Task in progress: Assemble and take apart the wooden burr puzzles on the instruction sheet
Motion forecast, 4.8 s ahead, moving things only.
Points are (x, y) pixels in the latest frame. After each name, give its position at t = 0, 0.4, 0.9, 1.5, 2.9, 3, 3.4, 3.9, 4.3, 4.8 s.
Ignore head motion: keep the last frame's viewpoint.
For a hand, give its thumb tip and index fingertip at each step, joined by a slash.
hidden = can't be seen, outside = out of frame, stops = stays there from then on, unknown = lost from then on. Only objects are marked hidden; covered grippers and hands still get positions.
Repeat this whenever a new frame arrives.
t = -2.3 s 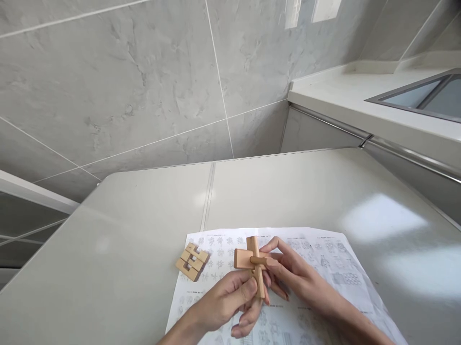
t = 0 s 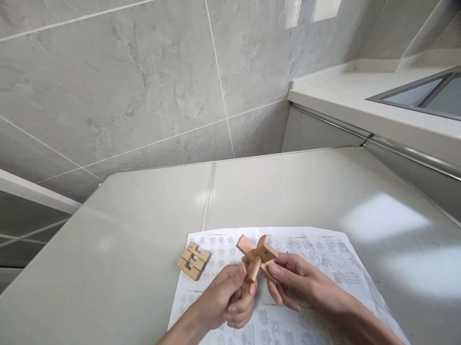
wooden cross puzzle of flat slats: (257, 257) (282, 226) (307, 218) (308, 218) stops
notched wooden puzzle piece: (189, 269) (189, 269) (189, 269) (189, 269) (189, 269) (193, 272) (192, 273) (185, 279) (188, 284) (183, 291)
notched wooden puzzle piece: (194, 262) (194, 262) (194, 262) (194, 262) (194, 262) (197, 263) (197, 262) (193, 266) (194, 271) (191, 275)
left hand: (242, 264)/(251, 297) (246, 264)/(247, 287) (249, 265)/(246, 286) (252, 270)/(246, 287) (211, 256)/(213, 252) (209, 260)/(210, 246) (205, 268)/(209, 247) (198, 273)/(199, 253) (204, 271)/(205, 250) (198, 275)/(198, 257)
right hand: (268, 266)/(266, 287) (279, 236)/(280, 255) (295, 225)/(296, 233) (299, 220)/(293, 228) (273, 248)/(277, 260) (272, 250)/(276, 262) (272, 257)/(276, 265) (269, 264)/(273, 269) stops

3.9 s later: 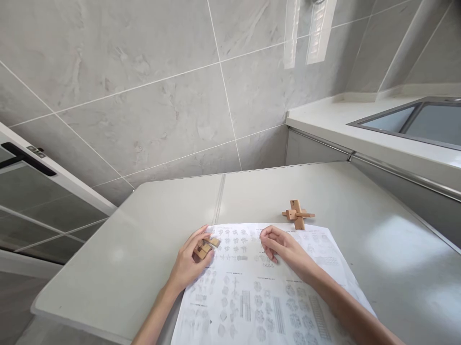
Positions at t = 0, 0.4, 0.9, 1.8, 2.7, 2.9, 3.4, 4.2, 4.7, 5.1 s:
notched wooden puzzle piece: (200, 253) (203, 254) (199, 259) (207, 255) (207, 255) (207, 255) (215, 253) (240, 251) (238, 249) (236, 247)
notched wooden puzzle piece: (206, 247) (207, 249) (204, 252) (211, 248) (210, 247) (210, 247) (218, 245) (242, 244) (239, 241) (237, 240)
notched wooden puzzle piece: (212, 241) (212, 243) (214, 242) (218, 244) (217, 245) (218, 245) (227, 244) (253, 246) stops
left hand: (210, 250)/(211, 236) (215, 247)/(216, 233) (210, 250)/(211, 237) (216, 250)/(219, 238) (215, 250)/(217, 239) (216, 250)/(216, 238) (226, 250)/(225, 234) (253, 251)/(257, 237) (249, 261)/(248, 232) (244, 260)/(242, 235)
right hand: (259, 235)/(264, 244) (258, 236)/(263, 245) (258, 237)/(263, 246) (258, 235)/(263, 247) (258, 237)/(263, 249) (258, 238)/(263, 249) (256, 237)/(263, 249) (256, 242)/(259, 250) (258, 247)/(260, 252) (256, 249)/(257, 248)

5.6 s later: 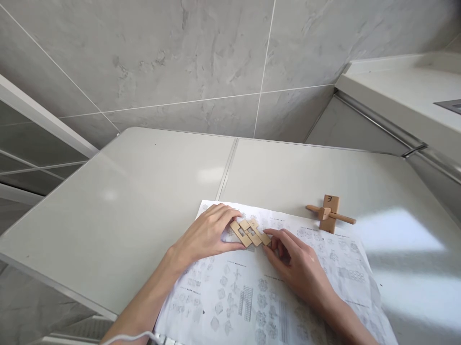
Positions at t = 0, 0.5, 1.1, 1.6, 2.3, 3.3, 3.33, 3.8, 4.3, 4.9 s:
notched wooden puzzle piece: (241, 234) (237, 238) (238, 224) (239, 221) (234, 212) (255, 239) (255, 241) (265, 260) stops
notched wooden puzzle piece: (261, 233) (261, 235) (263, 233) (265, 232) (266, 230) (283, 225) (282, 225) (271, 260) (264, 260) (261, 253)
left hand: (246, 247)/(243, 221) (240, 245)/(235, 235) (242, 225)/(238, 229) (242, 227)/(240, 223) (234, 215)/(234, 215) (254, 248)/(250, 236) (254, 249)/(250, 237) (259, 250)/(268, 250) (261, 248)/(267, 249) (259, 243)/(268, 243)
right hand: (269, 245)/(263, 236) (268, 247)/(264, 239) (268, 248)/(267, 240) (269, 245)/(269, 239) (270, 244)/(271, 238) (299, 228)/(284, 225) (299, 228)/(284, 226) (283, 249)/(272, 253) (277, 251)/(268, 251) (275, 250)/(266, 243)

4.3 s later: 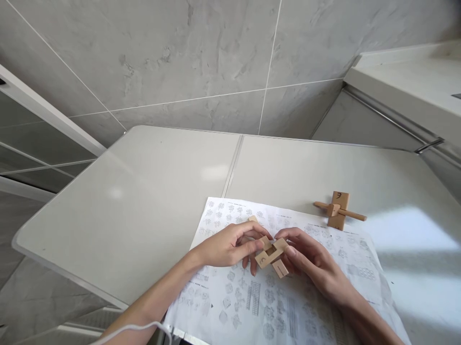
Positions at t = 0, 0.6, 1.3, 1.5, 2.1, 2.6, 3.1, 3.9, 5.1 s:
notched wooden puzzle piece: (274, 258) (273, 256) (255, 221) (253, 215) (257, 219) (255, 219) (258, 229) (260, 239) (262, 244)
notched wooden puzzle piece: (253, 220) (253, 220) (253, 220) (253, 220) (253, 220) (270, 236) (277, 236) (272, 243) (274, 242)
notched wooden puzzle piece: (272, 254) (268, 247) (251, 213) (246, 208) (250, 209) (249, 209) (258, 218) (262, 231) (257, 231)
left hand: (269, 242)/(275, 244) (267, 237)/(275, 238) (253, 211)/(252, 207) (250, 208)/(247, 203) (253, 211)/(252, 205) (251, 209)/(249, 202) (259, 218)/(260, 212) (264, 230)/(269, 223) (272, 268)/(269, 213)
right hand: (285, 246)/(275, 246) (283, 245)/(273, 238) (284, 236)/(280, 232) (272, 245)/(269, 229) (272, 247)/(264, 231) (273, 243)/(269, 234) (278, 240)/(271, 230) (278, 247)/(272, 241) (279, 247)/(273, 239)

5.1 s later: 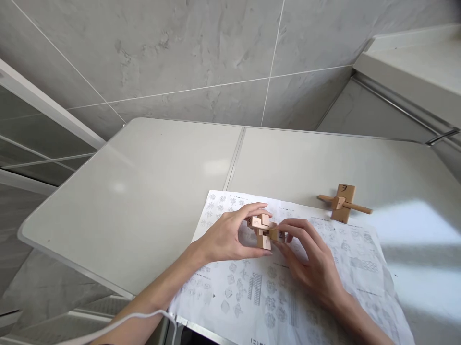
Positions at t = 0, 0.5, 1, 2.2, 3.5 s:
notched wooden puzzle piece: (264, 236) (267, 239) (271, 241) (301, 209) (320, 199)
notched wooden puzzle piece: (276, 234) (272, 236) (276, 238) (304, 212) (318, 202)
notched wooden puzzle piece: (259, 223) (261, 226) (262, 228) (304, 207) (323, 197)
left hand: (273, 260)/(271, 205) (273, 259)/(279, 215) (276, 265)/(279, 214) (262, 221)/(264, 205) (262, 223)/(237, 236)
right hand: (280, 239)/(275, 231) (282, 240)/(274, 232) (287, 234)/(278, 223) (311, 213)/(314, 222) (278, 236)/(290, 253)

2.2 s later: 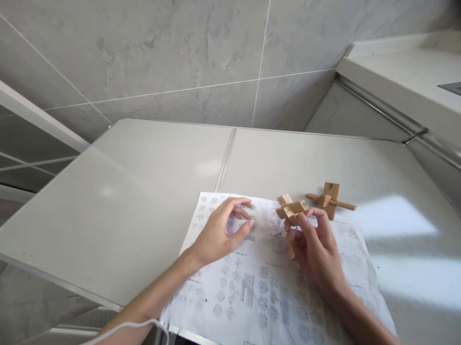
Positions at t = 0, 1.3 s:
notched wooden puzzle piece: (290, 210) (307, 199)
notched wooden puzzle piece: (292, 213) (306, 202)
notched wooden puzzle piece: (292, 208) (310, 197)
left hand: (253, 223)/(254, 207) (252, 226)/(228, 240)
right hand: (299, 213)/(303, 222) (268, 237)/(280, 253)

